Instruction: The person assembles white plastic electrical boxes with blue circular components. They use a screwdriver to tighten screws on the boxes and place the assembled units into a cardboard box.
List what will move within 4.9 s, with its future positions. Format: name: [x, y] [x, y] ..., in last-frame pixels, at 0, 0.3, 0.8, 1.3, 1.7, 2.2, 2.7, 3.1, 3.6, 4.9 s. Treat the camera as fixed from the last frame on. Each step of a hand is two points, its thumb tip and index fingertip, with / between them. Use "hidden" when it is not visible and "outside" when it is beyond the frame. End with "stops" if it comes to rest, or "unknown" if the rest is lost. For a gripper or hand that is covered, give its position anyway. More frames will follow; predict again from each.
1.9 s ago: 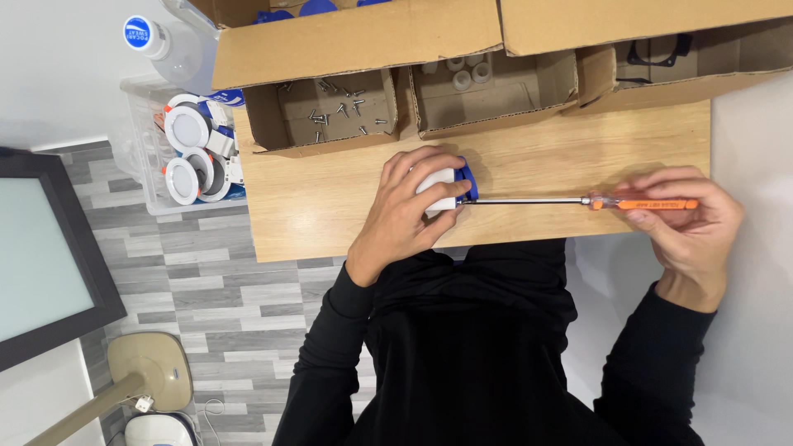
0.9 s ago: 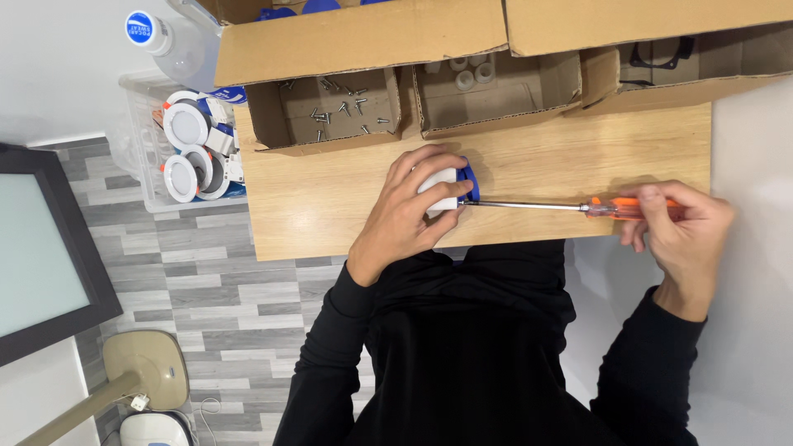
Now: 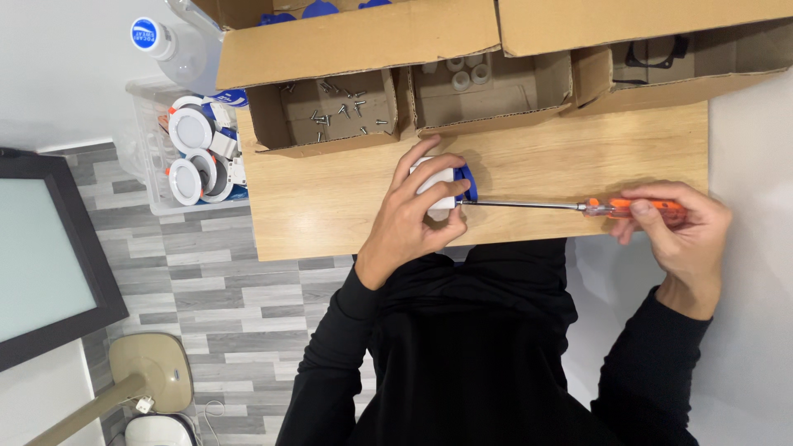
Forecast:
orange-handled screwdriver: [586, 207] [587, 209] [598, 214] [605, 180] [574, 156] [566, 155] stops
white plastic electrical box: [436, 187] [437, 187] [437, 189] [436, 186] [436, 186] [441, 185] [465, 211] [425, 193] [376, 183] [376, 183]
blue round socket with flip lid: [466, 181] [465, 181] [462, 184] [464, 182] [464, 182] [467, 181] [494, 210] [489, 202] [494, 203] [508, 190]
small silver screw: [460, 203] [459, 202] [465, 207] [395, 158] hidden hidden hidden hidden hidden hidden
black rubber gasket: hidden hidden hidden hidden hidden hidden hidden [489, 202] [497, 198] [687, 53]
left hand: [456, 204]/[466, 192] [455, 203]/[465, 191] [467, 206]/[464, 192] [391, 166]/[382, 164] [341, 121]/[326, 135] [475, 219]/[460, 168] [484, 236]/[491, 196] [443, 214]/[442, 175] [485, 186]/[497, 171] [669, 64]/[681, 57]
right hand: [631, 202]/[627, 195] [629, 220]/[639, 207] [646, 230]/[657, 221] [653, 196]/[668, 188] [614, 170]/[630, 158] [589, 171]/[604, 153] [476, 238]/[478, 176] [477, 224]/[484, 172] [485, 223]/[495, 172] [495, 220]/[517, 162]

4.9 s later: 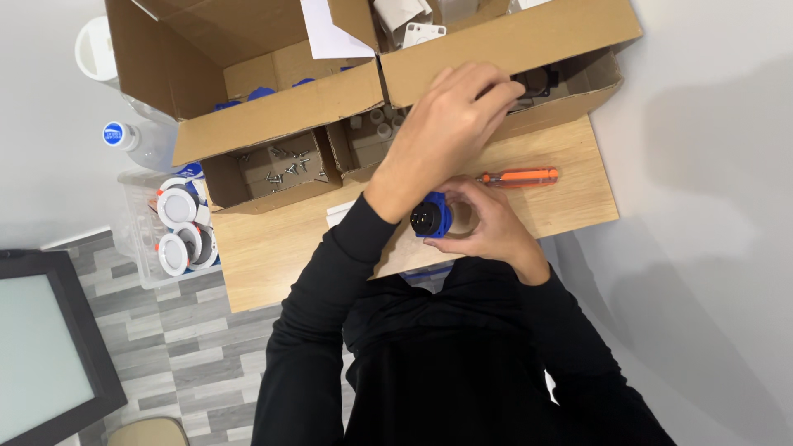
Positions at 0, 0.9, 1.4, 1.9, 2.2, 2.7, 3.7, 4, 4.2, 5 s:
orange-handled screwdriver: [498, 180] [498, 180] [498, 180] [503, 185] [507, 210] [504, 218] [520, 217] [522, 209] [522, 210] [520, 220]
blue round socket with flip lid: [431, 216] [423, 223] [390, 227] [387, 225] [387, 222] [391, 226] [399, 228] [399, 228] [399, 228] [393, 227]
black rubber gasket: [530, 89] [500, 114] stops
left hand: [508, 100]/[511, 94] [336, 238]/[333, 240] [415, 237]/[391, 204] [406, 236]/[386, 203] [395, 233]/[388, 204] [402, 236]/[395, 202] [410, 239]/[405, 205] [411, 240]/[405, 204] [409, 240]/[404, 205] [401, 236]/[401, 206]
right hand: [428, 243]/[435, 191] [415, 249]/[425, 198] [413, 248]/[407, 206] [460, 190]/[454, 186] [475, 210]/[463, 204] [474, 213]/[448, 216] [487, 206]/[458, 220] [476, 201]/[454, 218] [481, 198]/[448, 217] [499, 213]/[455, 219]

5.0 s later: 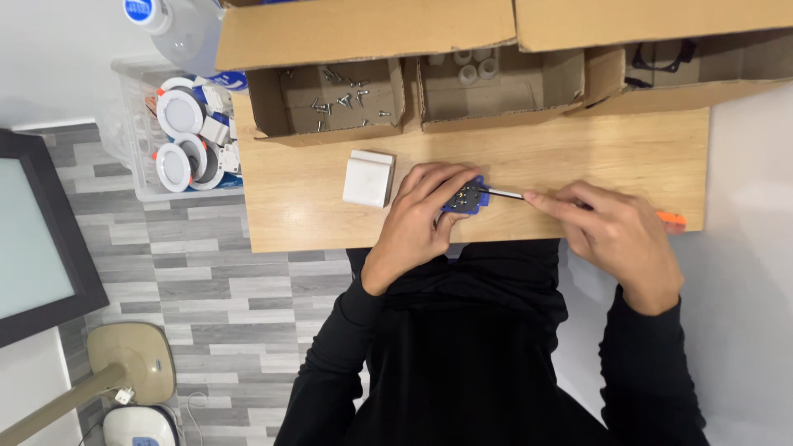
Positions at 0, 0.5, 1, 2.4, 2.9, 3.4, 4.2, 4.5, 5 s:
orange-handled screwdriver: [580, 207] [580, 215] [592, 200] [576, 221] [581, 215] [584, 207] [593, 167] stops
left hand: [472, 207]/[478, 172] [473, 207]/[480, 171] [474, 209]/[481, 170] [472, 208]/[481, 173] [474, 208]/[482, 174] [477, 205]/[480, 173] [456, 198]/[453, 150] [439, 178]/[468, 147] [432, 174]/[472, 148]
right hand: [580, 201]/[529, 197] [579, 201]/[527, 202] [563, 187]/[520, 196] [565, 209]/[520, 210] [567, 204]/[513, 207] [566, 201]/[521, 201] [559, 156]/[542, 161] [550, 158]/[543, 158] [497, 187]/[500, 169]

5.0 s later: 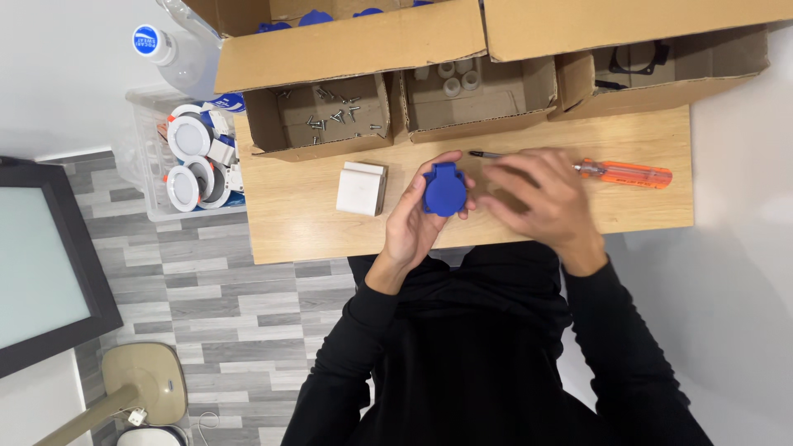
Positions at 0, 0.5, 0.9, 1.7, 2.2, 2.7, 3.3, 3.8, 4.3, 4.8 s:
blue round socket with flip lid: [445, 190] [445, 192] [445, 193] [448, 199] [450, 198] [451, 199] [464, 211] [464, 210] [462, 216] [460, 215]
left hand: [420, 180]/[458, 154] [425, 181]/[459, 156] [424, 182]/[460, 157] [427, 186]/[465, 161] [429, 186]/[467, 160] [430, 186]/[469, 160] [440, 188]/[489, 178] [430, 184]/[492, 183] [421, 185]/[490, 177] [424, 183]/[487, 173]
right hand: [484, 191]/[485, 173] [451, 209]/[455, 166] [451, 208]/[457, 168] [449, 214]/[457, 173] [450, 212]/[458, 171] [450, 213]/[460, 177] [502, 209]/[491, 185] [516, 188]/[510, 168] [467, 239]/[493, 194] [456, 237]/[484, 198]

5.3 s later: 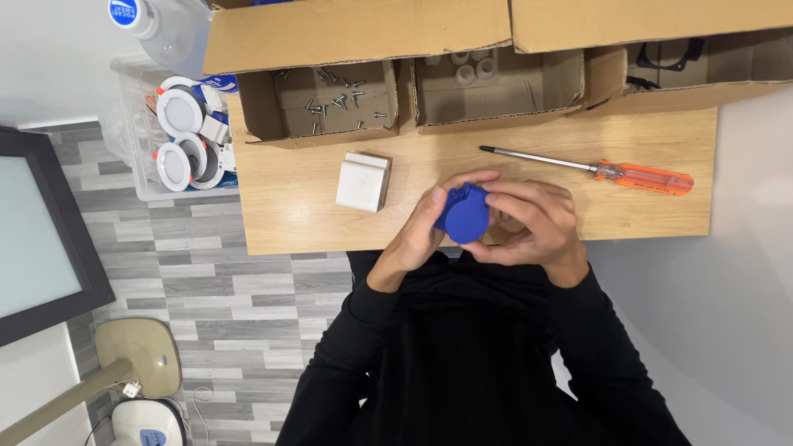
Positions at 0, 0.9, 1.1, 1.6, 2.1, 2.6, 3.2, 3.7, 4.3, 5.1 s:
blue round socket with flip lid: [465, 214] [465, 210] [464, 210] [465, 209] [465, 209] [465, 208] [466, 208] [466, 190] [473, 186] [477, 181]
left hand: [440, 189]/[493, 174] [449, 190]/[491, 160] [449, 191]/[491, 161] [448, 189]/[492, 161] [448, 189]/[493, 161] [449, 189]/[493, 161] [446, 197]/[486, 156] [484, 211]/[471, 150] [488, 203]/[469, 152] [485, 204]/[471, 162]
right hand: [455, 235]/[482, 197] [464, 225]/[484, 191] [463, 225]/[483, 192] [464, 225]/[483, 192] [464, 225]/[483, 192] [464, 225]/[483, 192] [464, 224]/[484, 190] [493, 224]/[492, 166] [494, 181]/[487, 163] [509, 192]/[494, 150]

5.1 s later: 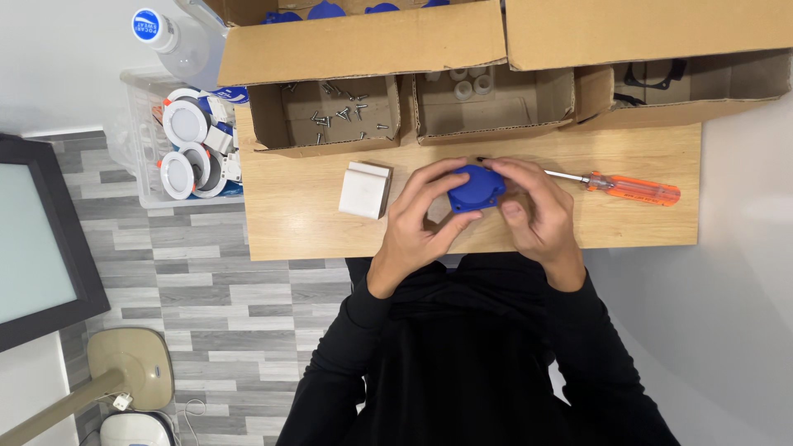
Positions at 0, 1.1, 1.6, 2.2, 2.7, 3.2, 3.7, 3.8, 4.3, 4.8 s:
blue round socket with flip lid: [475, 190] [470, 193] [470, 193] [463, 196] [462, 197] [462, 199] [451, 203] [424, 175] outside outside
left hand: [482, 212]/[469, 172] [471, 203]/[462, 163] [471, 208]/[466, 171] [468, 214]/[458, 157] [470, 213]/[460, 160] [480, 215]/[462, 169] [472, 222]/[439, 181] [445, 199]/[407, 149] outside outside
right hand: [505, 200]/[491, 161] [485, 200]/[490, 179] [479, 200]/[484, 175] [480, 200]/[477, 194] [481, 199]/[478, 201] [485, 192]/[478, 194] [491, 191]/[492, 181] [491, 192]/[490, 184] [491, 197]/[490, 190] [492, 198]/[490, 193]

